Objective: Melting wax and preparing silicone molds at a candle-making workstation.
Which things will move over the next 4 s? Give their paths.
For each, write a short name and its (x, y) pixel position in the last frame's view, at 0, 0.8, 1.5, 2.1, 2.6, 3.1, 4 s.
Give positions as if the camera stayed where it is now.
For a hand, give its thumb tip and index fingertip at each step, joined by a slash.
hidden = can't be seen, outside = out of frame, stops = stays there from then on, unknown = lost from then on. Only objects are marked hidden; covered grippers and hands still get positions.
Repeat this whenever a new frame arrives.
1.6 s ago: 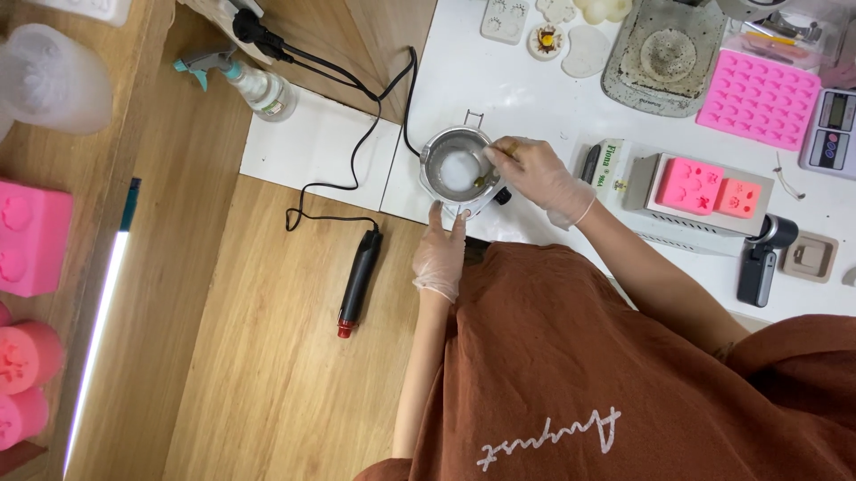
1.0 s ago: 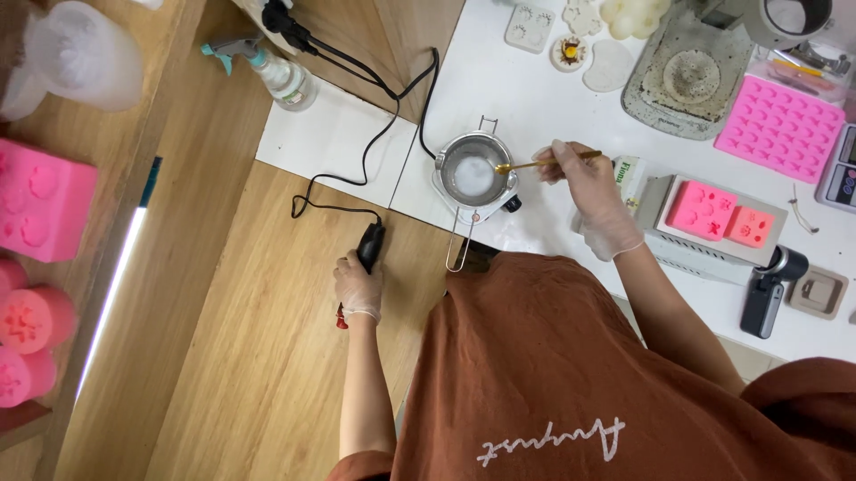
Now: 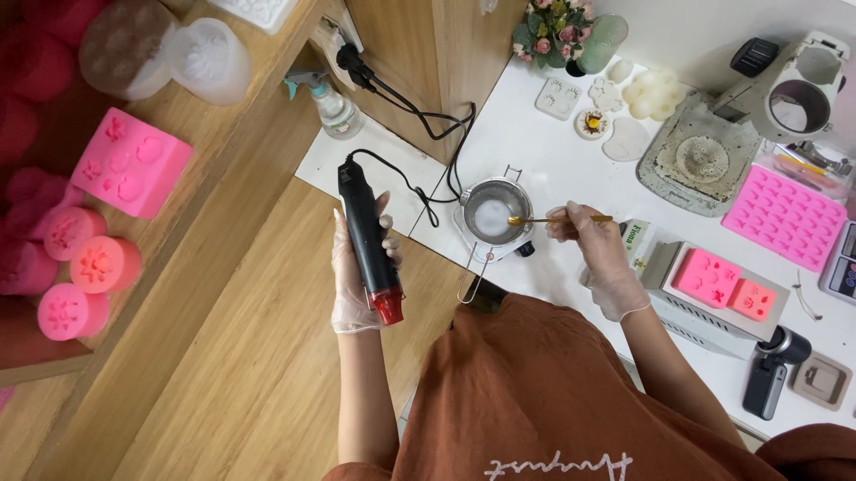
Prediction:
black heat gun with red nozzle: (369, 240) (391, 218) (512, 161) (499, 162) stops
left hand: (331, 212)/(382, 196) (414, 187)/(410, 182) (540, 126)/(523, 123) (525, 127)/(511, 142) (534, 140)/(518, 151) stops
right hand: (572, 204)/(552, 219) (566, 206)/(546, 224) (574, 217)/(554, 231) (572, 211)/(546, 227) (567, 218)/(547, 227) (560, 218)/(543, 225) (568, 224)/(549, 234)

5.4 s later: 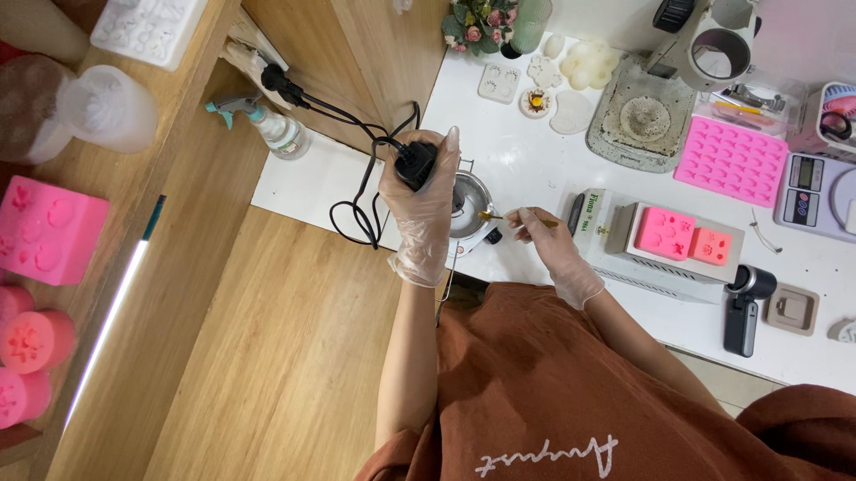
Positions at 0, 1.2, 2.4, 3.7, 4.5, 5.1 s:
black heat gun with red nozzle: (419, 168) (409, 171) (412, 161) (423, 187) (410, 175) (413, 177)
small gold spoon: (516, 219) (506, 212) (477, 172) stops
left hand: (455, 138)/(443, 151) (436, 139)/(425, 149) (440, 141)/(425, 141) (424, 165)/(403, 166) (429, 155)/(419, 157) (436, 157)/(426, 158)
right hand: (524, 209)/(508, 221) (524, 210)/(510, 217) (506, 159)/(488, 173) (550, 189)/(531, 193) (547, 196)/(527, 202) (543, 193)/(522, 202)

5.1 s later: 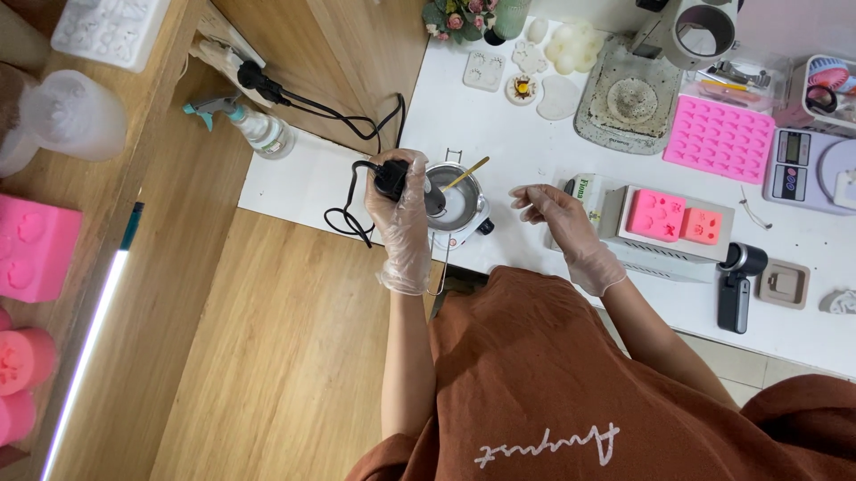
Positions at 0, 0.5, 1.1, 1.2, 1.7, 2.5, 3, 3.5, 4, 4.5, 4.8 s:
black heat gun with red nozzle: (399, 183) (404, 179) (413, 181) (409, 179) (410, 178) (419, 168) (417, 158) (417, 168) (422, 171) (420, 170) (410, 167)
left hand: (421, 162)/(411, 163) (428, 157)/(419, 160) (418, 151)/(414, 154) (423, 154)/(415, 158) (433, 158)/(424, 158) (428, 137)/(424, 142) (439, 132)/(431, 141) (426, 128)/(423, 137) (429, 123)/(427, 136) (411, 125)/(413, 134) (404, 126)/(407, 134)

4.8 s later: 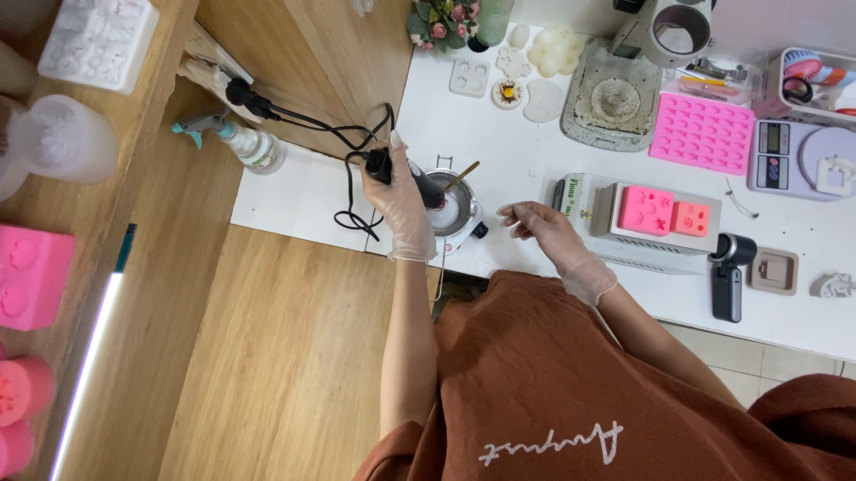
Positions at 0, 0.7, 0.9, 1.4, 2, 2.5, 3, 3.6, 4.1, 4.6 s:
black heat gun with red nozzle: (404, 179) (401, 177) (390, 167) (391, 168) (395, 172) (398, 169) (421, 178) (412, 183) (413, 183) (405, 200)
left hand: (396, 140)/(399, 147) (401, 136)/(404, 147) (398, 134)/(396, 143) (400, 133)/(398, 144) (384, 137)/(386, 146) (385, 137)/(387, 143) (412, 133)/(416, 145) (410, 143)/(412, 150) (382, 140)/(389, 142) (344, 164)/(361, 165)
right hand: (519, 210)/(500, 216) (513, 210)/(496, 216) (513, 209)/(495, 216) (513, 210)/(495, 217) (519, 209)/(500, 217) (519, 207)/(501, 217) (517, 209)/(498, 217) (515, 209)/(497, 217) (509, 209)/(494, 216) (492, 212)/(481, 220)

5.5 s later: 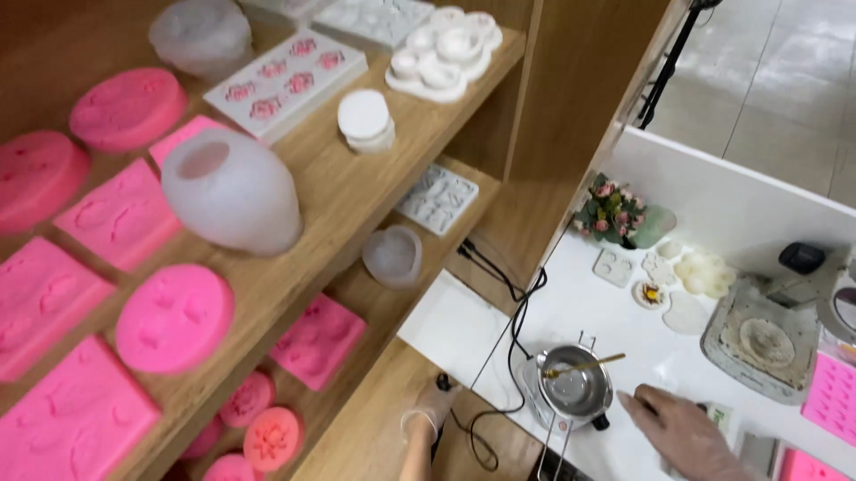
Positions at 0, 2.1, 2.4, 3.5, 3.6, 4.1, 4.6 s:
black heat gun with red nozzle: (443, 385) hidden hidden hidden hidden (492, 469) (492, 469)
left hand: (462, 386)/(439, 378) outside outside unknown

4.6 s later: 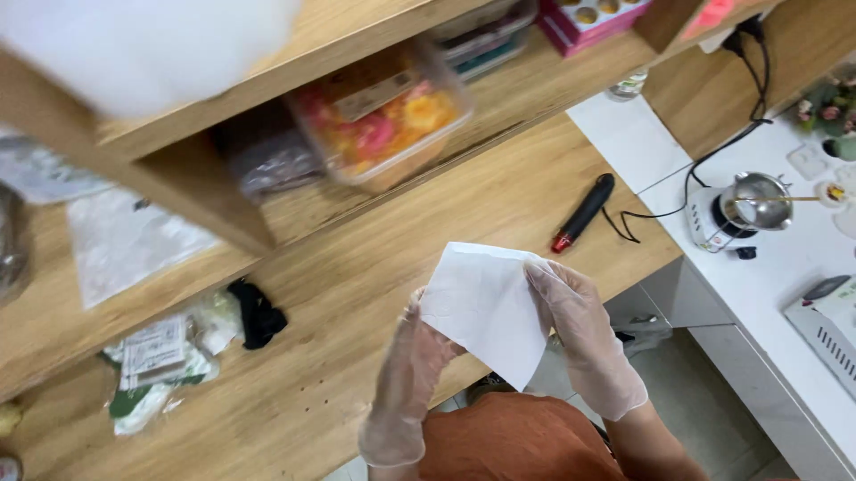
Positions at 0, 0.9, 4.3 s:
white paper tissue: (487, 307) (560, 307) hidden
left hand: (416, 309)/(436, 280) (536, 330)/(539, 286) unknown
right hand: (534, 266)/(513, 270) (620, 337)/(582, 322) unknown

